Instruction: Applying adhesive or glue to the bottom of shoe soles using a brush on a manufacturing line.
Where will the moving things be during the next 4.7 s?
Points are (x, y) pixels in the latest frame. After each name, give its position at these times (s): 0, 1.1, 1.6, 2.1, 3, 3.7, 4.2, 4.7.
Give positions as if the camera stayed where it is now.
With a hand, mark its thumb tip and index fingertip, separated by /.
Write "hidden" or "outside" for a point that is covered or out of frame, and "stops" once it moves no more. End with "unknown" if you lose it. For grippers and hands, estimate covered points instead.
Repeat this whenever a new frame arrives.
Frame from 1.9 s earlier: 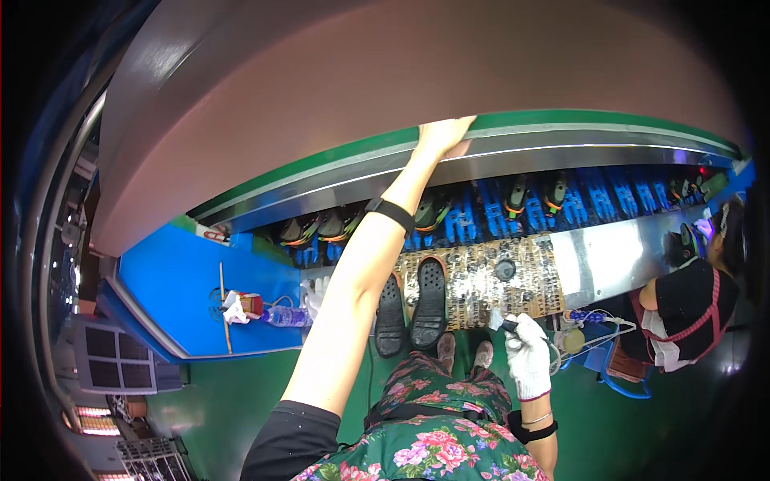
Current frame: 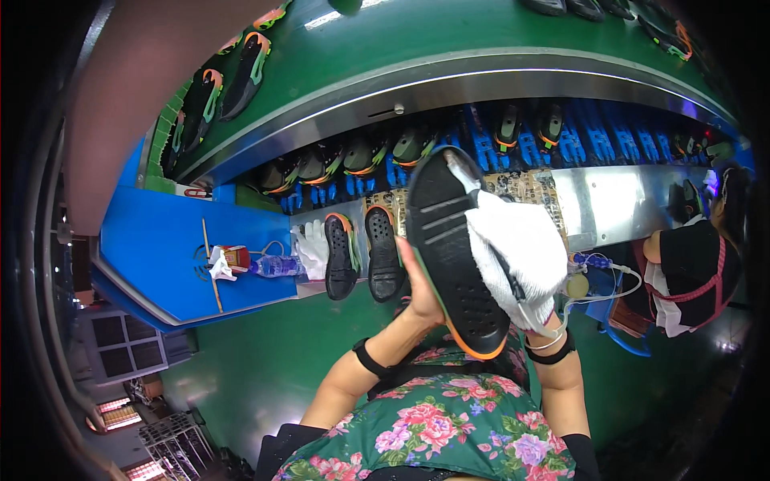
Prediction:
glue brush with feed tube: (484, 214) (464, 255) (469, 296) (467, 298) (475, 312) (476, 309) (475, 317) (474, 321)
black sole with orange and green trim: (455, 253) (438, 244) (433, 244) (423, 231) (408, 220) (404, 208) (399, 205) (408, 208)
left hand: (394, 236)/(465, 216) (389, 235)/(448, 222) (374, 226)/(456, 226) (358, 222)/(455, 216) (336, 220)/(440, 196) (329, 214)/(442, 211) (322, 210)/(439, 192) (332, 208)/(441, 183)
right hand: (481, 240)/(478, 218) (458, 285)/(454, 265) (464, 305)/(461, 293) (462, 323)/(456, 310) (468, 324)/(468, 316) (469, 321)/(469, 310) (466, 330)/(464, 316) (469, 328)/(472, 321)

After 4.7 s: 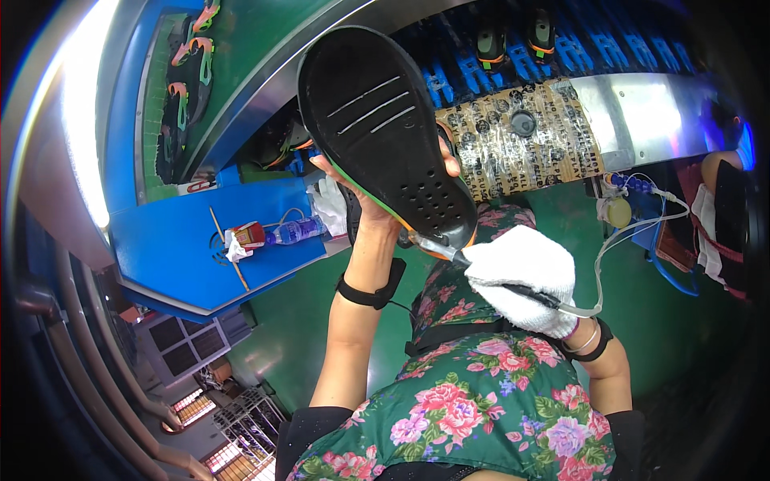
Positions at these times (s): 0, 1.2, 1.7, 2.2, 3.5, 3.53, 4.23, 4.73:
glue brush with feed tube: (484, 272) (492, 290) (499, 265) (538, 224) (493, 210) (492, 212) (484, 235) (487, 231)
black sole with orange and green trim: (385, 147) (464, 176) (475, 187) (460, 193) (478, 163) (475, 162) (430, 140) (408, 136)
left hand: (300, 169)/(419, 109) (375, 136)/(485, 144) (425, 130)/(495, 169) (460, 206)/(480, 194) (434, 186)/(496, 176) (433, 185)/(495, 175) (387, 157)/(477, 121) (372, 150)/(452, 105)
right hand: (481, 280)/(479, 273) (487, 305)/(471, 300) (487, 287)/(474, 279) (512, 224)/(508, 215) (506, 223)/(493, 208) (506, 224)/(495, 210) (484, 249)/(476, 234) (488, 251)/(477, 241)

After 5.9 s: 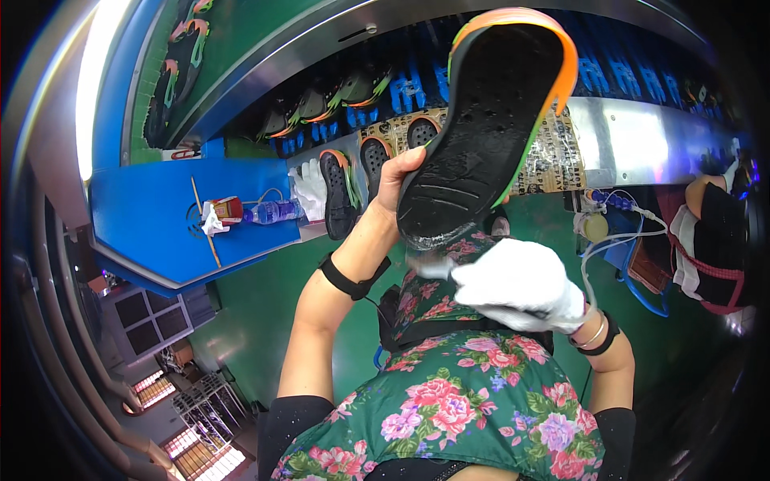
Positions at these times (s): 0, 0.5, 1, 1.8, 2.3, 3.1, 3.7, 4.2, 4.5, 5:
glue brush with feed tube: (479, 283) (480, 252) (469, 271) (510, 165) (490, 194) (561, 216) (542, 202) (519, 213) (499, 183) (500, 173)
black sole with orange and green trim: (484, 135) (472, 117) (459, 116) (372, 145) hidden hidden (204, 41) stops
black sole with orange and green trim: hidden hidden hidden hidden hidden hidden (411, 221) (459, 230) (453, 198) (462, 196)
left hand: (412, 142)/(475, 138) (414, 132)/(470, 128) (397, 129)/(474, 113) (319, 181)/(399, 145) (195, 86)/(235, 48) outside (365, 126)/(382, 133) (402, 188)/(487, 216) (380, 173)/(462, 156) (394, 182)/(477, 165)
right hand: (479, 304)/(459, 296) (478, 271)/(471, 262) (472, 285)/(465, 274) (519, 175)/(512, 158) (486, 197)/(483, 182) (552, 210)/(553, 196) (529, 210)/(528, 182) (502, 222)/(501, 195) (489, 189)/(489, 170) (488, 188)/(488, 171)

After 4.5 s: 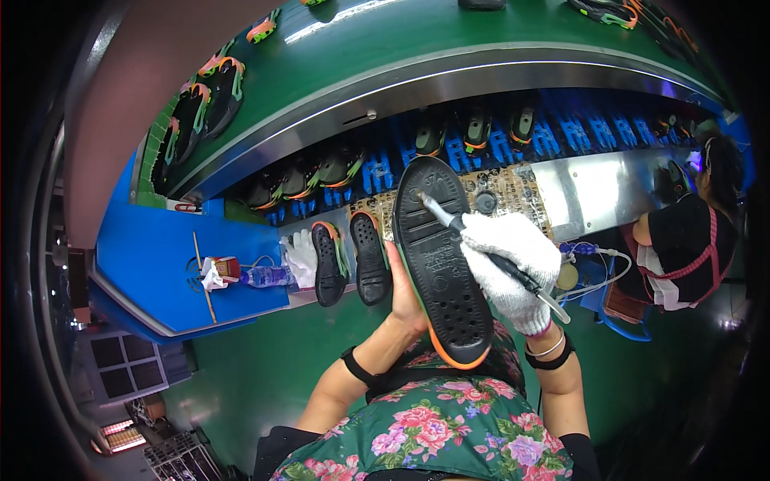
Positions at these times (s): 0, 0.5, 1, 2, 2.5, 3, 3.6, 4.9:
glue brush with feed tube: (481, 244) (482, 236) (468, 263) (496, 295) (512, 304) (510, 317) (506, 304) (492, 305)
black sole with orange and green trim: (442, 262) (449, 260) (445, 232) (450, 234) (448, 240) (439, 239) (433, 216) (414, 214)
left hand: (378, 242)/(448, 226) (391, 250)/(460, 233) (392, 242)/(444, 224) (398, 229)/(484, 233) (384, 239)/(474, 219) (378, 245)/(463, 217) (367, 227)/(464, 205) (348, 213)/(441, 191)
right hand: (474, 250)/(474, 235) (473, 249)/(473, 235) (462, 276)/(458, 251) (491, 315)/(485, 301) (510, 319)/(509, 306) (505, 326)/(505, 316) (501, 313)/(502, 304) (485, 314)/(488, 301)

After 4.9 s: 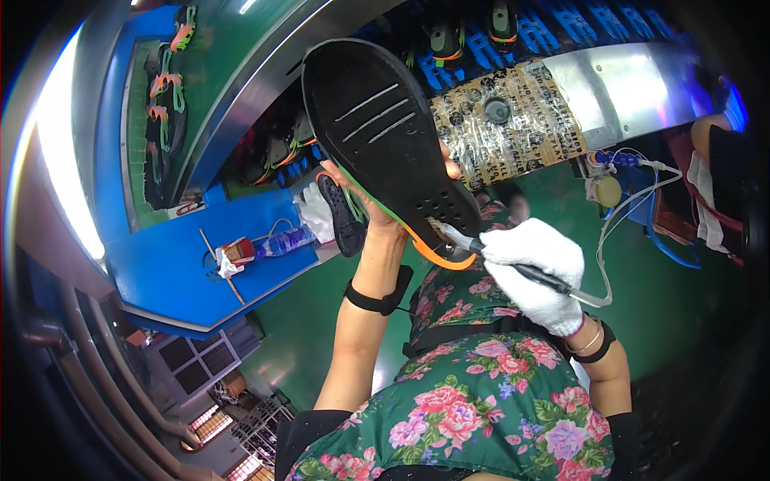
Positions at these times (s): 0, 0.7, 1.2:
glue brush with feed tube: (499, 256) (467, 272) (472, 276)
black sole with orange and green trim: (387, 153) (425, 162) (439, 178)
left hand: (311, 173)/(413, 116) (332, 142)/(441, 123) (375, 132)/(457, 149)
right hand: (492, 266)/(491, 252) (469, 303)/(451, 294) (469, 287)/(458, 280)

